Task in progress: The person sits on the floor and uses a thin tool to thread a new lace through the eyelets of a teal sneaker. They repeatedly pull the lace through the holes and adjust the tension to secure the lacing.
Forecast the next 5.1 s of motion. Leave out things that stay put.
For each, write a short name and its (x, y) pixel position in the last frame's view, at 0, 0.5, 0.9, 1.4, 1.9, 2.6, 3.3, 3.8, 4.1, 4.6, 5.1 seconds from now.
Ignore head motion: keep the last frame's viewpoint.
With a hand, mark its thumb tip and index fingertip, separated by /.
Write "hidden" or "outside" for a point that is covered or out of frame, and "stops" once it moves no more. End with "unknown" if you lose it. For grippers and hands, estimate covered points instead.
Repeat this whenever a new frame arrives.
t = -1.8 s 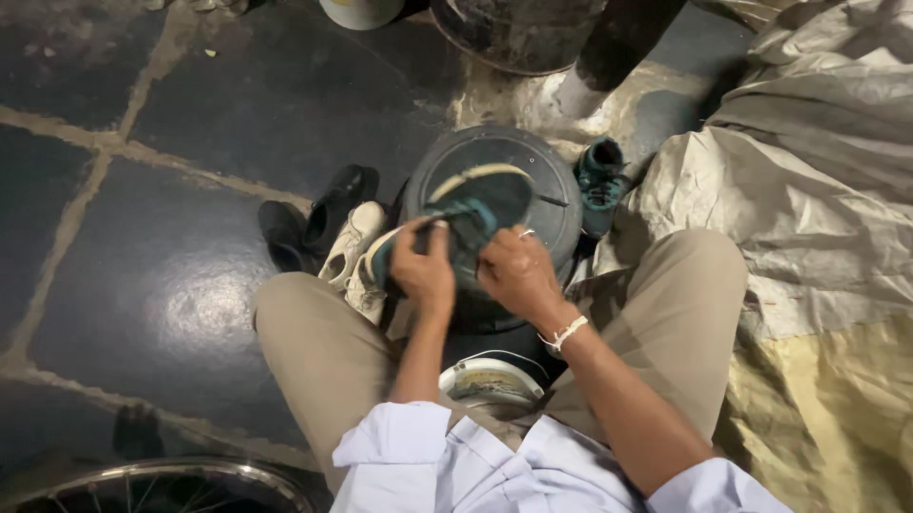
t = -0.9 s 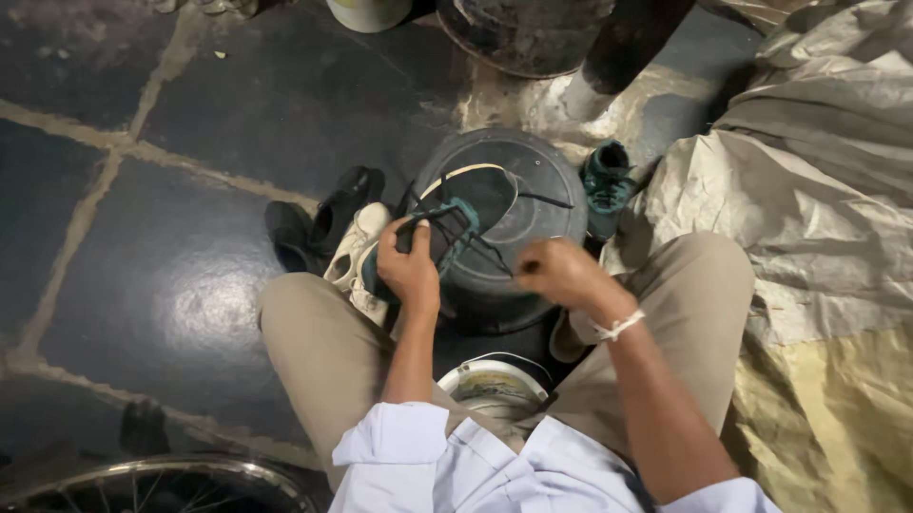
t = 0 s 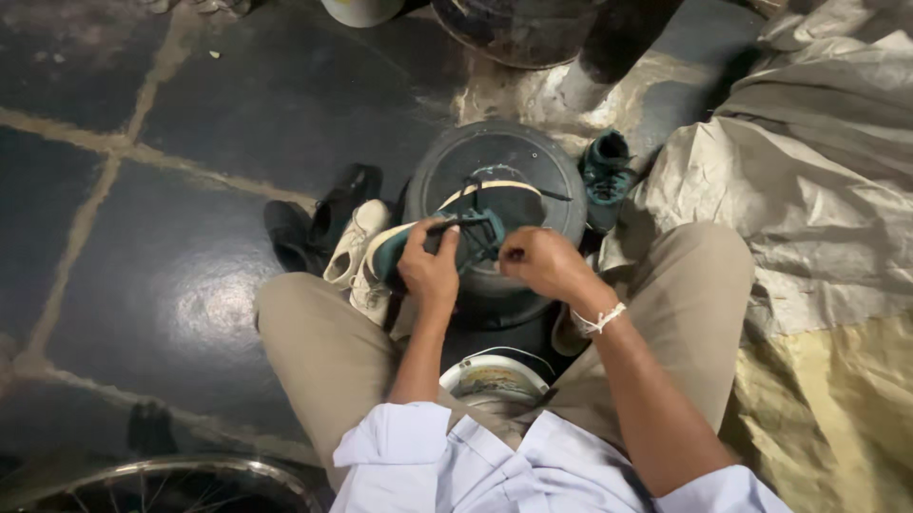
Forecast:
teal and black sneaker: (459, 234) (467, 236) (464, 246) (470, 260) (473, 270) (479, 249) (482, 268) stops
black shoelace: (482, 225) (483, 208) (479, 209) (491, 204) (491, 206) (486, 199) (484, 204) (490, 199) (492, 202) stops
left hand: (450, 229)/(439, 220) (473, 236)/(461, 228) (451, 229)/(440, 237) (470, 237)/(462, 241) (466, 237)/(453, 251) (452, 233)/(450, 238) (460, 247)/(440, 252) (470, 250)/(463, 244) (470, 252)/(466, 242) (467, 254)/(464, 245) (466, 244)/(462, 235)
right hand: (498, 266)/(498, 252) (488, 240)/(491, 235) (487, 264)/(489, 261) (485, 245)/(488, 240) (492, 254)/(495, 257) (517, 228)/(509, 215) (503, 251)/(500, 246) (494, 262)/(496, 251) (492, 262)/(494, 251) (495, 259)/(496, 250) (499, 255)/(505, 238)

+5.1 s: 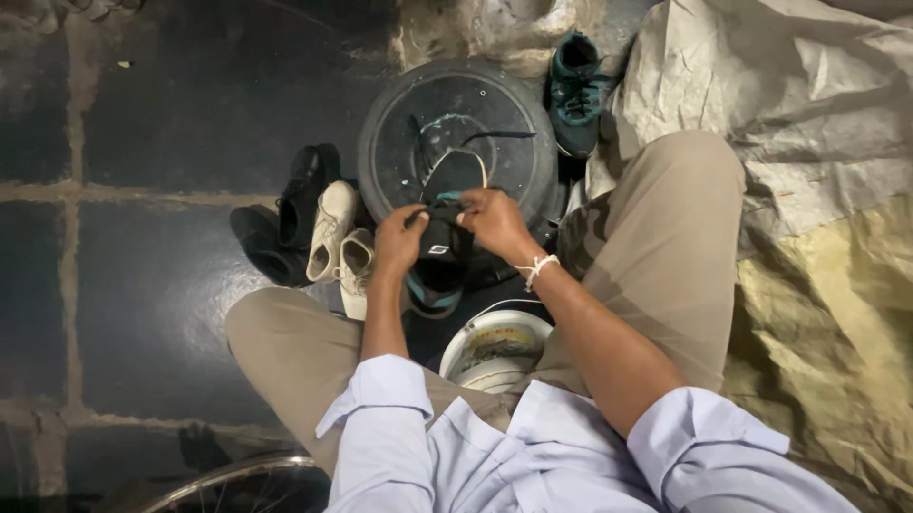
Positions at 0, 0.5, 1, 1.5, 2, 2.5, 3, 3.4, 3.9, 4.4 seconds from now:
teal and black sneaker: (447, 231) (446, 234) (443, 235) (443, 235) (446, 235) (449, 233) (450, 232) (454, 230) (440, 200) (472, 139)
black shoelace: (439, 168) (438, 177) (433, 182) (434, 183) (434, 184) (437, 183) (438, 184) (448, 193) (435, 173) (333, 198)
left hand: (426, 215)/(421, 205) (426, 215)/(425, 207) (426, 215)/(426, 210) (426, 216)/(425, 210) (429, 217)/(427, 210) (430, 211)/(434, 211) (438, 218)/(435, 212) (431, 215)/(430, 212) (395, 208)/(392, 207) (161, 317)/(166, 308)
right hand: (460, 218)/(464, 197) (453, 218)/(456, 212) (453, 218)/(459, 213) (455, 217)/(460, 213) (454, 221)/(456, 215) (459, 224)/(458, 213) (460, 231)/(467, 208) (449, 270)/(493, 249) (484, 210)/(484, 198) (512, 168)/(513, 150)

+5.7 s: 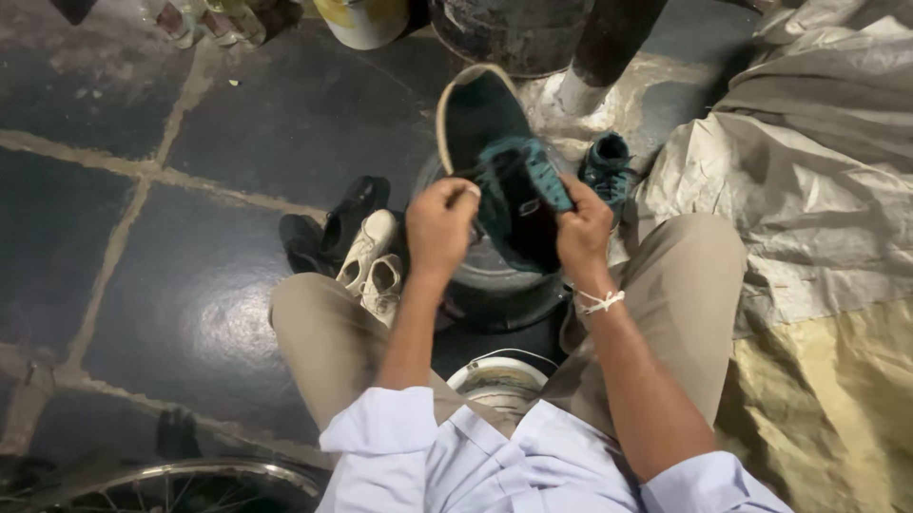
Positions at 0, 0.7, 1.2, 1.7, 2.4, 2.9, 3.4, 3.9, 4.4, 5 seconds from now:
teal and black sneaker: (505, 171) (510, 164) (485, 181) (467, 210) (482, 277) (481, 281) (483, 274) (474, 260) (470, 257) (480, 275)
black shoelace: (485, 174) (474, 178) (463, 168) (450, 185) (495, 210) (500, 211) (510, 211) (512, 207) (501, 206) (511, 213)
left hand: (472, 190)/(473, 190) (491, 248)/(484, 235) (457, 213)/(450, 219) (457, 218)/(451, 204) (489, 244)/(479, 230) (493, 245)/(483, 235) (483, 250)/(466, 254) (467, 237)/(460, 236) (468, 238)/(455, 240) (489, 254)/(478, 253)
right hand: (571, 211)/(559, 174) (509, 217)/(523, 205) (471, 261)/(495, 222) (458, 294)/(460, 266) (508, 253)/(499, 246) (504, 252)/(502, 246) (505, 243)/(505, 242) (505, 247)/(500, 240) (503, 257)/(494, 251) (502, 244)/(505, 242)

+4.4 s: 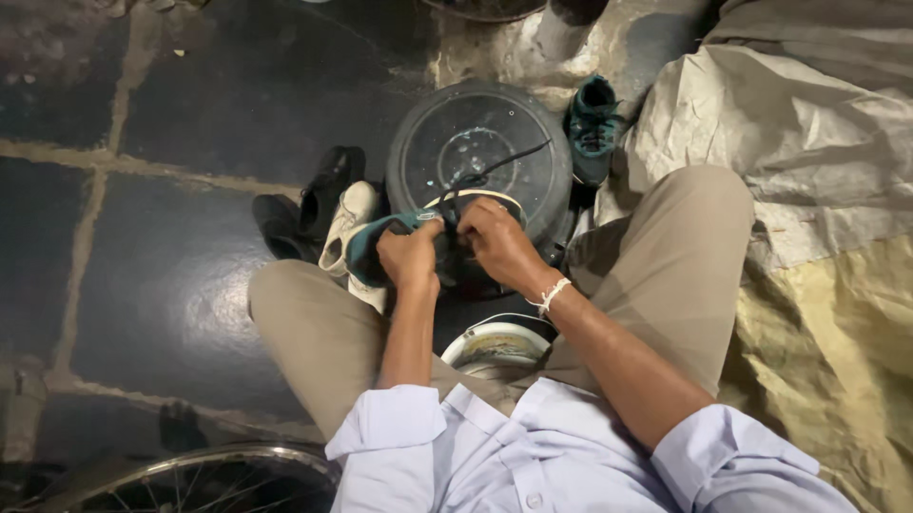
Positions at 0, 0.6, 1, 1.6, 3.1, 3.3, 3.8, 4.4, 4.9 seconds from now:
teal and black sneaker: (442, 239) (455, 257) (463, 258) (460, 256) (444, 232) (441, 227) stops
black shoelace: (468, 182) (481, 189) (486, 186) (487, 189) (554, 156) (549, 171) (524, 189) (508, 221) (497, 219)
left hand: (438, 220)/(425, 223) (461, 234)/(450, 234) (466, 233)/(449, 233) (454, 234)/(444, 236) (425, 217)/(422, 218) (427, 215)/(425, 216) (430, 216)/(429, 219) (420, 229)/(398, 229) (445, 245)/(439, 231)
right hand: (476, 237)/(465, 231) (475, 222)/(477, 219) (476, 221)/(480, 217) (500, 199)/(496, 177) (726, 63)/(750, 32) (680, 96)/(732, 41) (702, 116)/(755, 54) (529, 172)/(527, 177) (516, 196)/(514, 196)

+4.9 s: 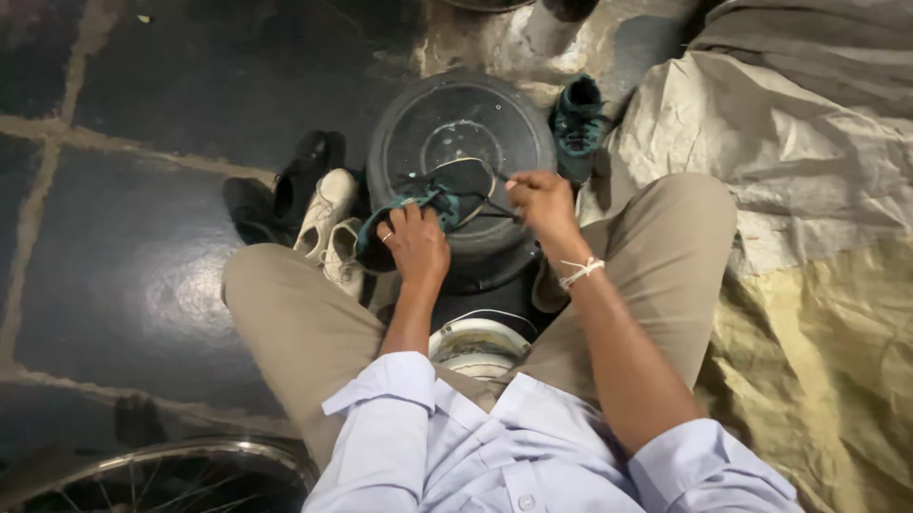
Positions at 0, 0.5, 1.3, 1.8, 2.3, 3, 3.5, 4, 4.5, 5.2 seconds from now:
teal and black sneaker: (431, 209) (434, 210) (435, 211) (435, 213) (438, 212) (438, 216) (436, 217) (436, 219) (444, 214) (450, 211)
left hand: (436, 232)/(431, 218) (436, 230)/(436, 219) (442, 227)/(441, 217) (448, 225)/(443, 221) (443, 228)/(444, 217) (450, 234)/(450, 220) (456, 235)/(451, 215) (454, 221)/(453, 220) (446, 228)/(447, 213) (456, 226)/(454, 215)
right hand: (510, 186)/(508, 186) (472, 227)/(468, 226) (475, 231)/(471, 236) (469, 229)/(468, 237) (461, 230)/(469, 237) (463, 228)/(467, 225) (457, 235)/(469, 222) (444, 240)/(468, 213) (454, 236)/(477, 210) (460, 239)/(483, 196)

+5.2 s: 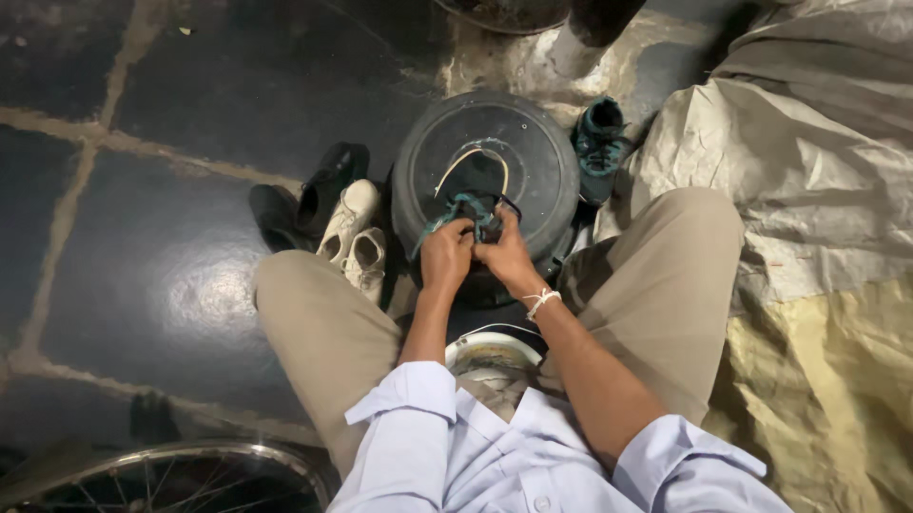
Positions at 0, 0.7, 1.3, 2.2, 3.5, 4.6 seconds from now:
teal and black sneaker: (465, 219) (465, 222) (470, 216) (471, 203) (500, 201) (462, 217)
black shoelace: (496, 208) (487, 203) (492, 192) (488, 179) (474, 181) (456, 197)
left hand: (471, 235)/(469, 223) (466, 233)/(463, 231) (471, 246)/(466, 246) (474, 241)/(477, 235) (417, 242)/(393, 220) (474, 230)/(474, 221)
right hand: (474, 247)/(498, 206) (477, 248)/(499, 211) (492, 224)/(525, 198) (508, 214)/(516, 200) (510, 209)/(536, 200) (484, 245)/(489, 220)

